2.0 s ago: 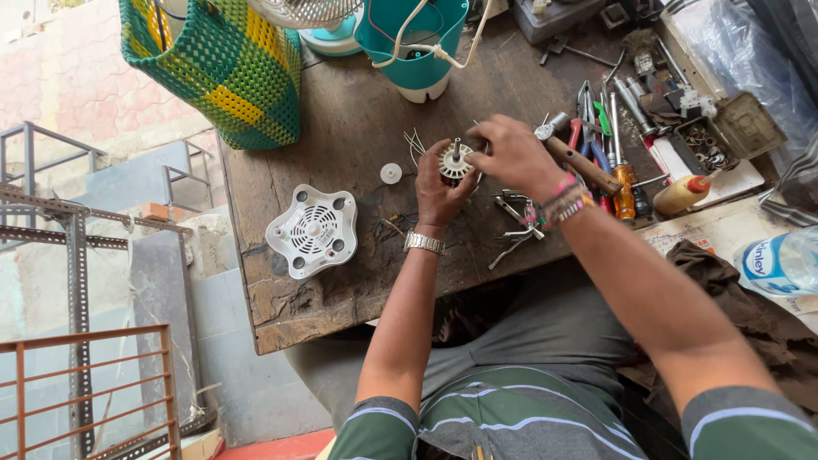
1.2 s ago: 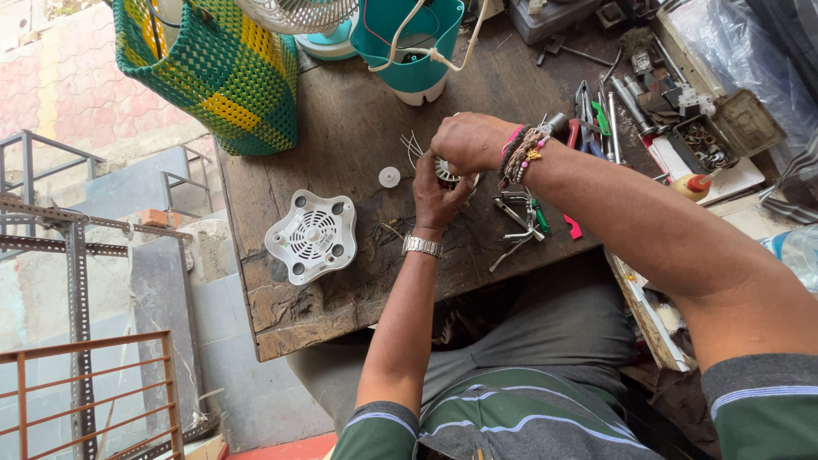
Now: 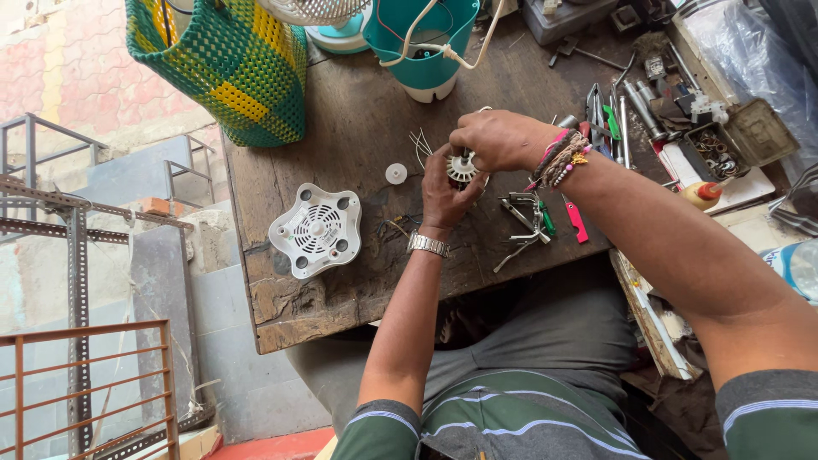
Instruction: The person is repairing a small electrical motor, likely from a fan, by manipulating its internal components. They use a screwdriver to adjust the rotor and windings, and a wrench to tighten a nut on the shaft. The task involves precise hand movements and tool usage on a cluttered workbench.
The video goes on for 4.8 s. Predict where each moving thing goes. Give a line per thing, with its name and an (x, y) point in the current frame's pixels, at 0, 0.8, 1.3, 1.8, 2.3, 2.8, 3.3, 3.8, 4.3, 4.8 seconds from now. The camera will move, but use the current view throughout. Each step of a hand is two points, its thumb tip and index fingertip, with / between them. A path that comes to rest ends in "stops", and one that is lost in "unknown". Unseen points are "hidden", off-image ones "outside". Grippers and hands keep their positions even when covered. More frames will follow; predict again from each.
small dark piece of sandpaper: hidden (466, 149) (463, 147) (469, 129) (524, 142) (477, 148) (475, 151) hidden hidden hidden
left hand: (486, 174)/(457, 145) (488, 175)/(459, 145) (485, 175)/(456, 145) (485, 174)/(457, 145) (486, 174)/(457, 145) (486, 176)/(457, 146) (482, 175)/(455, 144) (469, 183)/(425, 147) (426, 184)/(450, 190) (419, 175)/(458, 171)
right hand: (478, 162)/(461, 152) (479, 158)/(468, 145) (476, 153)/(466, 147) (475, 139)/(472, 130) (522, 155)/(525, 141) (467, 163)/(468, 150) (469, 165)/(473, 152) (463, 150)/(468, 143) (461, 151)/(466, 145) (456, 159)/(456, 155)

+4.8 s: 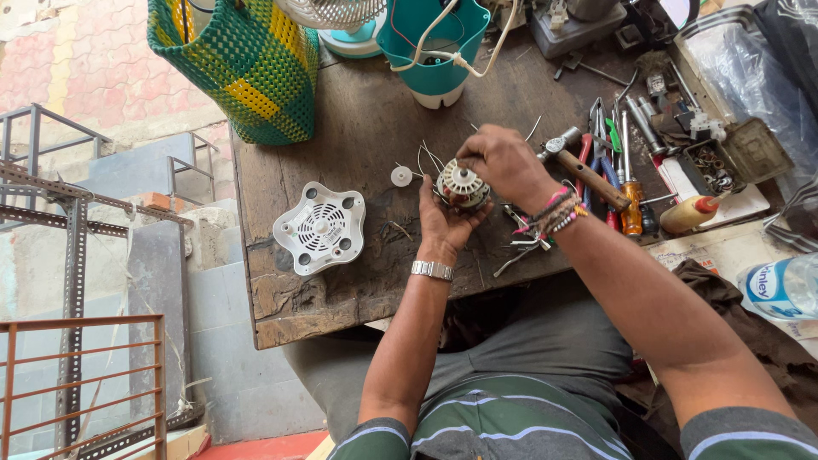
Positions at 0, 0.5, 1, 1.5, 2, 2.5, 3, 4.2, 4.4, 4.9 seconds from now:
small electric motor with white wires: (463, 185) (473, 197) (468, 204) (469, 201) (467, 199) (466, 198) (463, 199) stops
metal motor end bracket: (521, 218) (521, 218) (521, 218) (543, 195) (517, 175) (484, 198) (481, 199) (476, 203) stops
small dark piece of sandpaper: hidden (503, 202) (559, 234) hidden hidden hidden hidden hidden hidden hidden
left hand: (424, 177)/(462, 175) (442, 187)/(466, 180) (437, 196)/(454, 188) (437, 193)/(453, 186) (437, 195)/(454, 189) (436, 196)/(449, 191) (432, 197)/(454, 189) (448, 204)/(448, 189) (462, 210)/(452, 188) (480, 219)/(440, 183)
right hand: (462, 162)/(462, 158) (489, 212)/(492, 191) (535, 228)/(548, 234) (546, 203)/(557, 210) (513, 204)/(540, 171) (484, 219)/(497, 176) (484, 223)/(493, 180) (478, 225)/(481, 184) (478, 226)/(477, 186) (500, 239)/(523, 186)

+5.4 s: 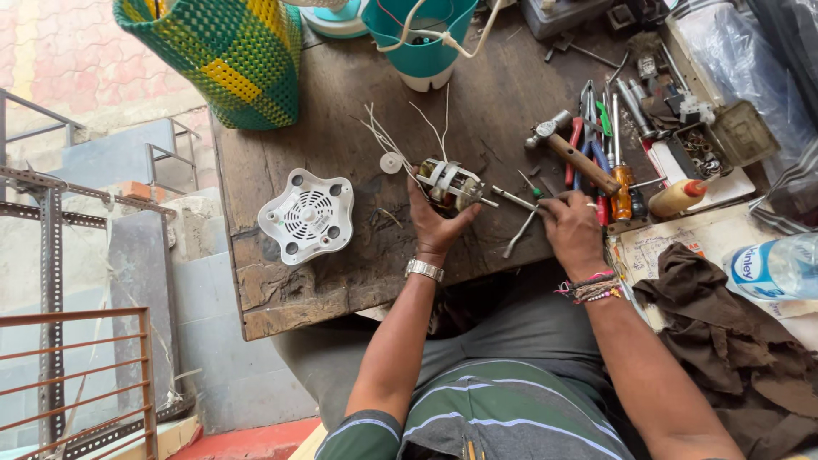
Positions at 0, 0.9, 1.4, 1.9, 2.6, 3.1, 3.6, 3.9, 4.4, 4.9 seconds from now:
T-handle socket wrench: (527, 207) (519, 218) (546, 210) (517, 209) (512, 203) (516, 219) (512, 220) (496, 216) (502, 207) (514, 210)
right hand: (539, 212)/(541, 202) (528, 241)/(528, 232) (558, 219)/(571, 210) (524, 216)/(526, 206) (523, 213)/(521, 198) (543, 213)/(560, 169) (494, 265)/(489, 225) (499, 255)/(503, 226) (500, 267)/(497, 221) (506, 230)/(520, 182)

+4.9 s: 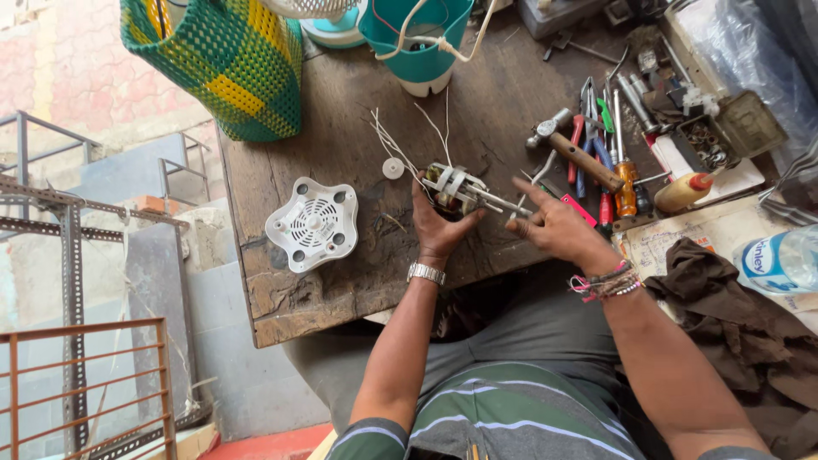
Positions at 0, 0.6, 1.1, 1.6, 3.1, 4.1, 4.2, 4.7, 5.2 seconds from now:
T-handle socket wrench: (515, 208) (502, 209) (503, 212) (504, 205) (490, 215) (496, 213) (488, 215) (490, 217) (508, 207)
right hand: (507, 228)/(520, 180) (489, 280)/(484, 222) (495, 279)/(489, 227) (502, 263)/(495, 211) (499, 270)/(494, 236) (505, 244)/(515, 198) (494, 265)/(488, 226) (499, 228)/(505, 187) (533, 221)/(535, 200)

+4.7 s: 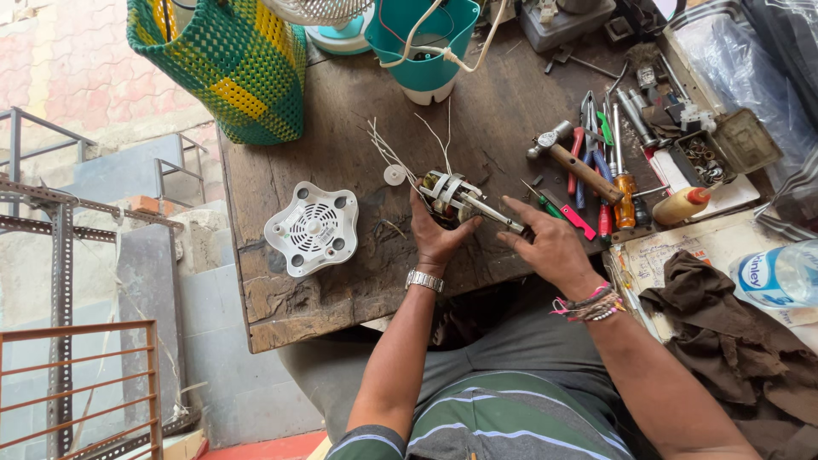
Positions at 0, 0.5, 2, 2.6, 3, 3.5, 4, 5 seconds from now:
T-handle socket wrench: (505, 222) (519, 214) (487, 216) (487, 216) (487, 216) (487, 216) (487, 216) (477, 224)
right hand: (501, 237)/(507, 197) (535, 231)/(536, 210) (467, 196)/(472, 179) (468, 196)/(466, 186) (459, 218)/(479, 173) (448, 220)/(456, 177) (469, 217)/(465, 179) (524, 248)/(515, 228)

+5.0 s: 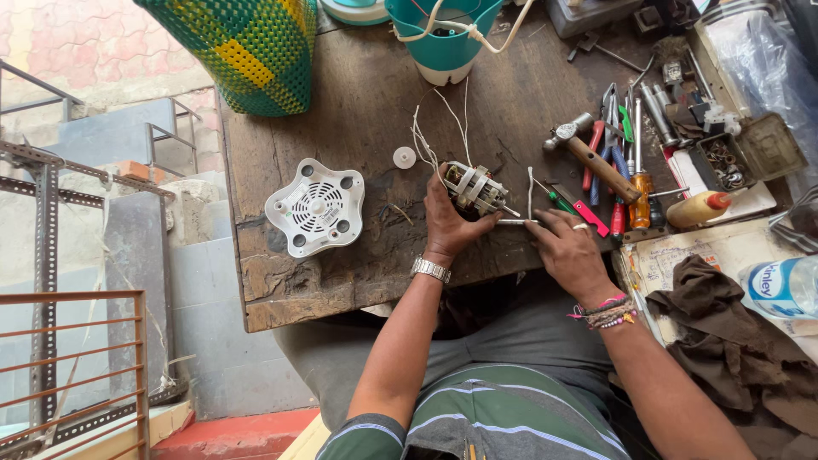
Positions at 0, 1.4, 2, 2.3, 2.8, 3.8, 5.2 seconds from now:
T-handle socket wrench: (524, 220) (530, 238) (547, 278) (569, 248) (558, 233) (546, 220) (534, 216)
right hand: (536, 243)/(529, 221) (545, 255)/(523, 234) (542, 267)/(537, 257) (548, 240)/(553, 227) (537, 224)/(543, 213) (547, 220)/(590, 175) (531, 213)/(533, 203)

